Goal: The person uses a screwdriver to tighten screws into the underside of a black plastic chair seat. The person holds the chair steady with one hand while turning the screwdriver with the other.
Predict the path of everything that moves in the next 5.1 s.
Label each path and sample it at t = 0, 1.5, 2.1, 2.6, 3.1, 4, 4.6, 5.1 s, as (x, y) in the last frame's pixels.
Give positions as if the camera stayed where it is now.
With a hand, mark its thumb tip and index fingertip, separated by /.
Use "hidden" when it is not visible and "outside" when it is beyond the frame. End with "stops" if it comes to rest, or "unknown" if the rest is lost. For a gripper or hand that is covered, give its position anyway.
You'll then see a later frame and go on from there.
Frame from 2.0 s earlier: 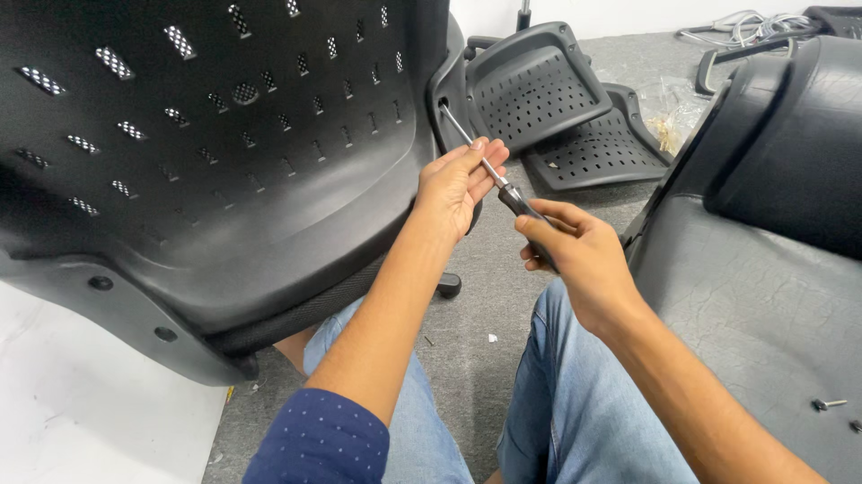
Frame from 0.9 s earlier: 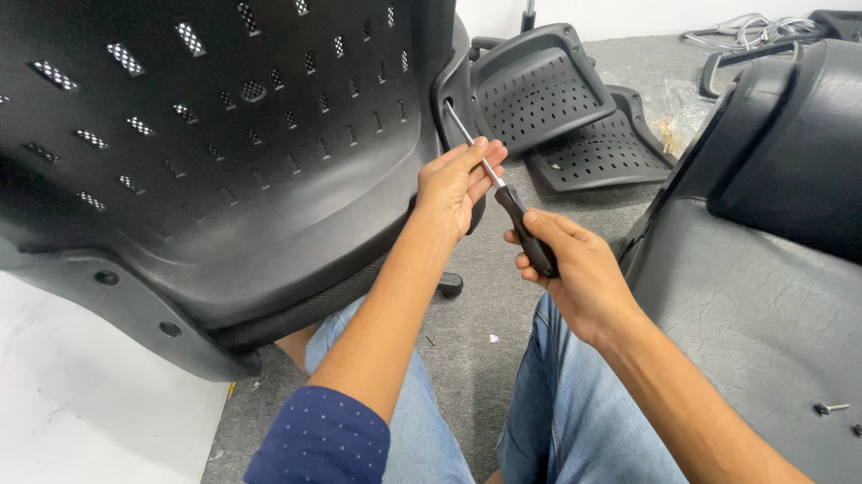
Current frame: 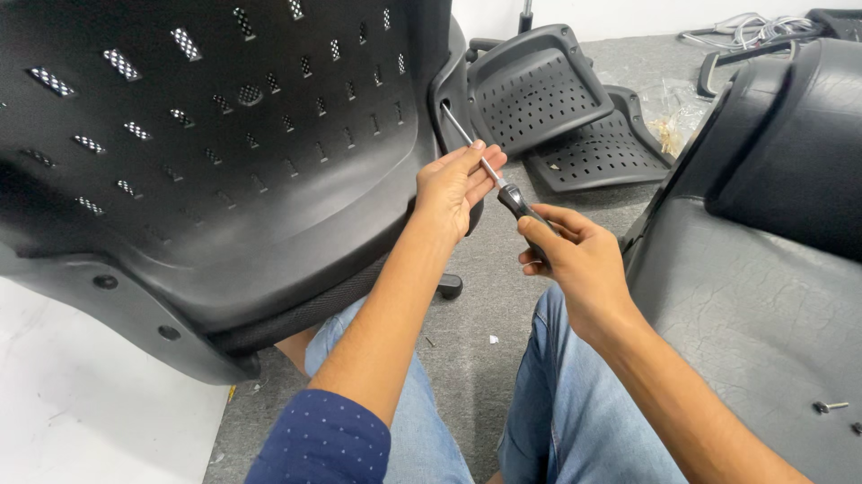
right hand: (528, 222)/(526, 211) (540, 214)/(526, 214) (541, 210)/(524, 215) (547, 200)/(526, 222) (545, 209)/(526, 214) (544, 208)/(527, 211) (536, 215)/(527, 201) (527, 224)/(530, 203)

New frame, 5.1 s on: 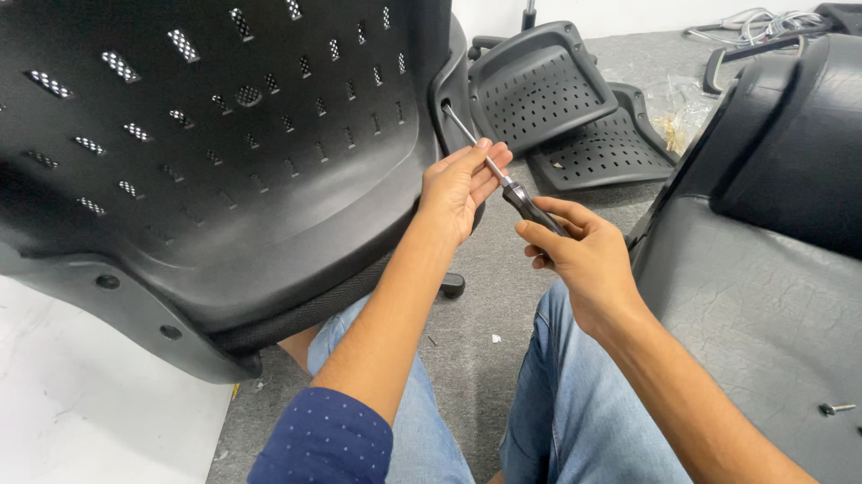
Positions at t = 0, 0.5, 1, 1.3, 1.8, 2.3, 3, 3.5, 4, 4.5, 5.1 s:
right hand: (527, 224)/(531, 203) (535, 212)/(527, 207) (537, 211)/(527, 203) (532, 211)/(526, 201) (535, 219)/(541, 205) (540, 205)/(523, 207) (532, 212)/(532, 201) (535, 213)/(529, 201) (538, 219)/(536, 204) (545, 214)/(536, 205) (553, 199)/(524, 216)

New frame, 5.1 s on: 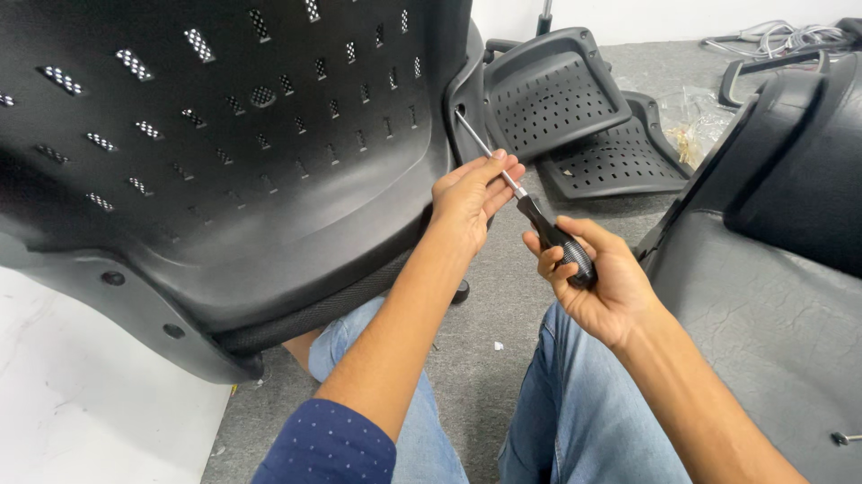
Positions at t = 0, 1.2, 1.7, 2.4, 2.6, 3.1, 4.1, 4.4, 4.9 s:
right hand: (567, 212)/(536, 228) (557, 214)/(539, 226) (566, 219)/(539, 234) (549, 230)/(545, 212) (559, 226)/(543, 234) (565, 222)/(543, 231) (560, 222)/(539, 228) (548, 233)/(544, 216) (561, 218)/(543, 226)

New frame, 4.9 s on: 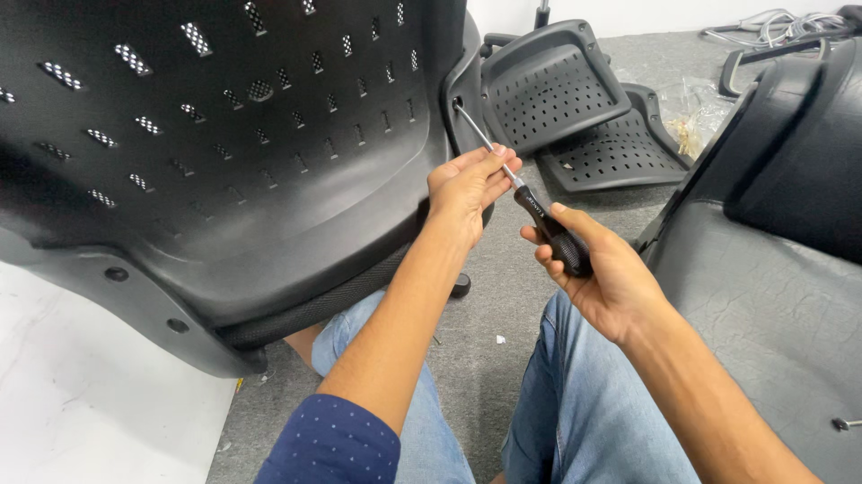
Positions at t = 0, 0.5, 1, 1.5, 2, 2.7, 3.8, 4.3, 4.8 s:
right hand: (558, 205)/(541, 215) (533, 226)/(553, 192) (537, 228)/(539, 203) (557, 200)/(530, 219) (540, 223)/(551, 200) (533, 228)/(535, 210) (541, 227)/(532, 215) (542, 225)/(530, 218) (554, 213)/(535, 221)

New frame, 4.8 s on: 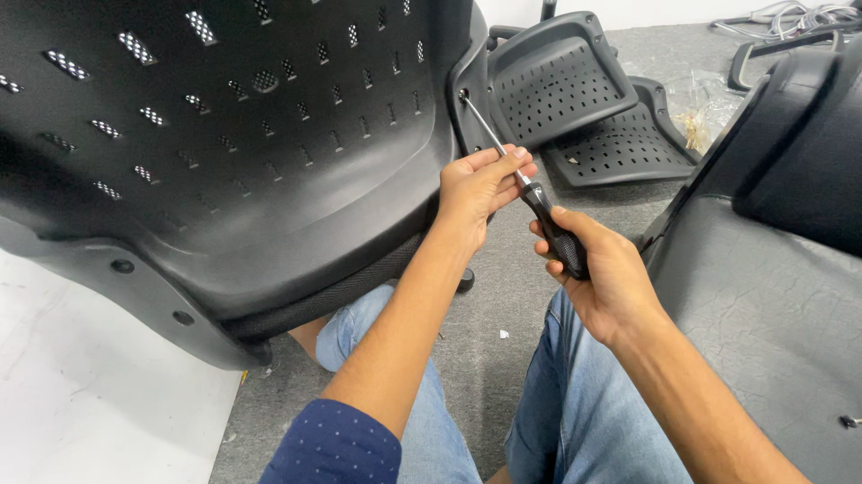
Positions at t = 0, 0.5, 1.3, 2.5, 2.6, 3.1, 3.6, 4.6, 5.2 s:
black-handled screwdriver: (533, 196) (530, 197) (534, 193) (528, 193) (531, 192) (533, 189) (539, 182) stops
left hand: (520, 153)/(519, 151) (513, 149)/(516, 148) (521, 148)/(520, 150) (511, 149)/(514, 150) (512, 146)/(518, 148) (514, 144)/(516, 145) (512, 140)/(518, 143) (515, 134)/(520, 143) (516, 132)/(517, 142)
right hand: (562, 208)/(543, 216) (563, 203)/(542, 218) (572, 202)/(545, 218) (544, 211)/(535, 200) (530, 216)/(545, 182) (563, 197)/(543, 204) (546, 208)/(559, 175) (563, 187)/(541, 194) (569, 177)/(546, 187)

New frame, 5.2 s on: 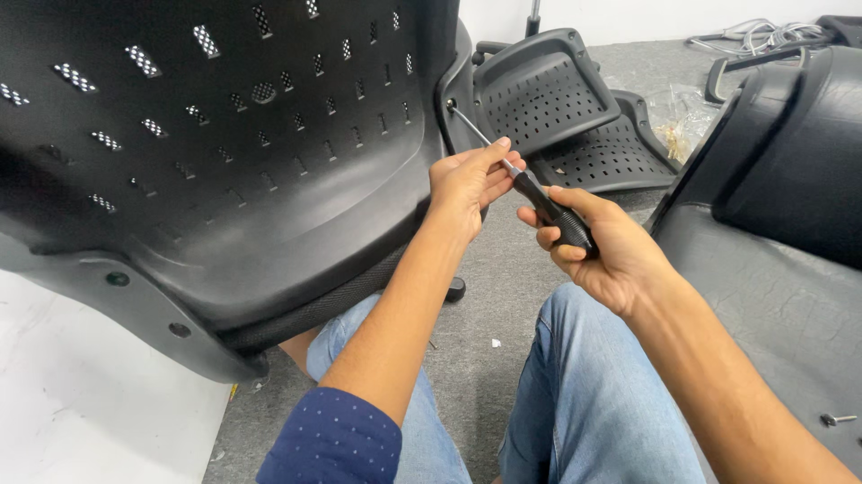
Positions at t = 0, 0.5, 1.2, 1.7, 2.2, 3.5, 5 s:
right hand: (556, 184)/(534, 194) (532, 205)/(543, 172) (530, 215)/(533, 188) (536, 199)/(523, 183) (535, 202)/(525, 190) (556, 170)/(522, 185) (532, 192)/(514, 190)

